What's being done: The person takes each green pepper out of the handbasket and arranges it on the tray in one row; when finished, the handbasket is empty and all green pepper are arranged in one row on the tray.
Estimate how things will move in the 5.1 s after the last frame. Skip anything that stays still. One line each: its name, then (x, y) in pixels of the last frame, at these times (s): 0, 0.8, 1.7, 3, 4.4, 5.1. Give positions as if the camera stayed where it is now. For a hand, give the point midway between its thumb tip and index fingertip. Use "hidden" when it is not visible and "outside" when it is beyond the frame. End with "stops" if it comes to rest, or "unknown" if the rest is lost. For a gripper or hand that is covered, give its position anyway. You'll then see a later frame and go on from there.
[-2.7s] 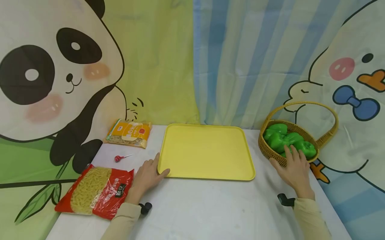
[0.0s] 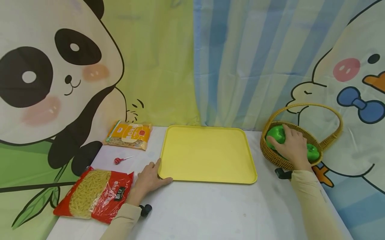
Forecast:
green bell pepper: (276, 137) (232, 148) (205, 144) (166, 141) (168, 143) (168, 143)
right hand: (276, 131) (229, 144) (201, 143) (160, 141) (242, 135) (290, 138)

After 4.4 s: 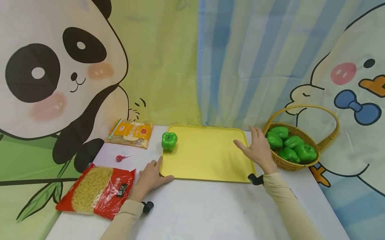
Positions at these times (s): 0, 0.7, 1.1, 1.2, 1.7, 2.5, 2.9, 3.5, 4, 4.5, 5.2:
green bell pepper: (274, 141) (274, 141) (274, 141) (274, 141) (273, 137) (272, 136) (272, 137) (273, 136) (277, 134) (278, 134) (266, 134)
right hand: (242, 134) (289, 138) (281, 134) (279, 133) (275, 131) (268, 133) (268, 136) (271, 134) (277, 131) (279, 131) (269, 132)

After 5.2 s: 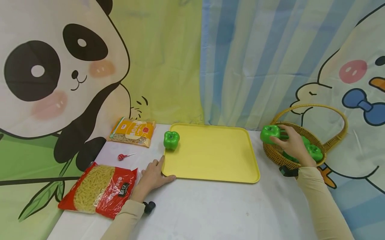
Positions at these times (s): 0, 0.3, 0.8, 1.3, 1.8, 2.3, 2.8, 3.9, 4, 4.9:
green bell pepper: (271, 134) (257, 136) (230, 143) (213, 145) (202, 143) (192, 142) (188, 141) stops
right hand: (274, 132) (260, 133) (232, 140) (215, 142) (204, 141) (194, 140) (188, 139) (198, 138) (203, 138) (263, 143)

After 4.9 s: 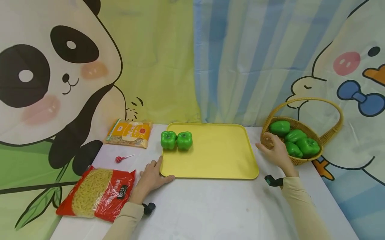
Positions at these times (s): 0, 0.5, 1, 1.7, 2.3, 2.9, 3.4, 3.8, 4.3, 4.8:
green bell pepper: (308, 147) (308, 147) (309, 146) (309, 146) (308, 146) (309, 147) (308, 147) (309, 146) (305, 137) (279, 133)
right hand: (260, 140) (297, 138) (311, 140) (310, 141) (310, 143) (309, 144) (310, 144) (314, 140) (308, 134) (282, 130)

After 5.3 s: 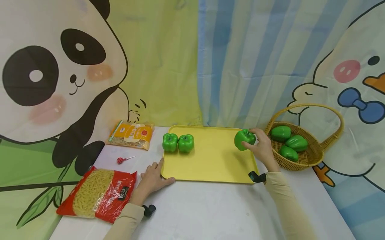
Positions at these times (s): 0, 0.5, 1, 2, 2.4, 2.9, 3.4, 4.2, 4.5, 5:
green bell pepper: (245, 140) (218, 146) (208, 147) (205, 145) (203, 144) stops
right hand: (245, 137) (217, 144) (207, 146) (204, 144) (202, 143) (201, 143) (202, 142) (210, 142) (232, 140) (274, 139)

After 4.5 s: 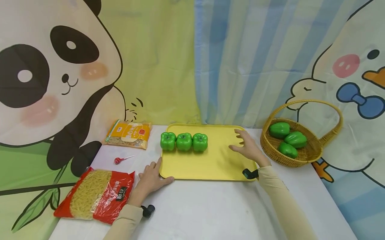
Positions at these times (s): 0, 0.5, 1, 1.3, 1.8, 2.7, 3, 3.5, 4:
green bell pepper: (288, 151) (288, 151) (288, 151) (288, 151) (288, 148) (288, 148) (292, 146) (290, 143) (276, 140)
right hand: (231, 138) (273, 136) (288, 138) (288, 140) (286, 143) (286, 145) (293, 141) (289, 137) (273, 135)

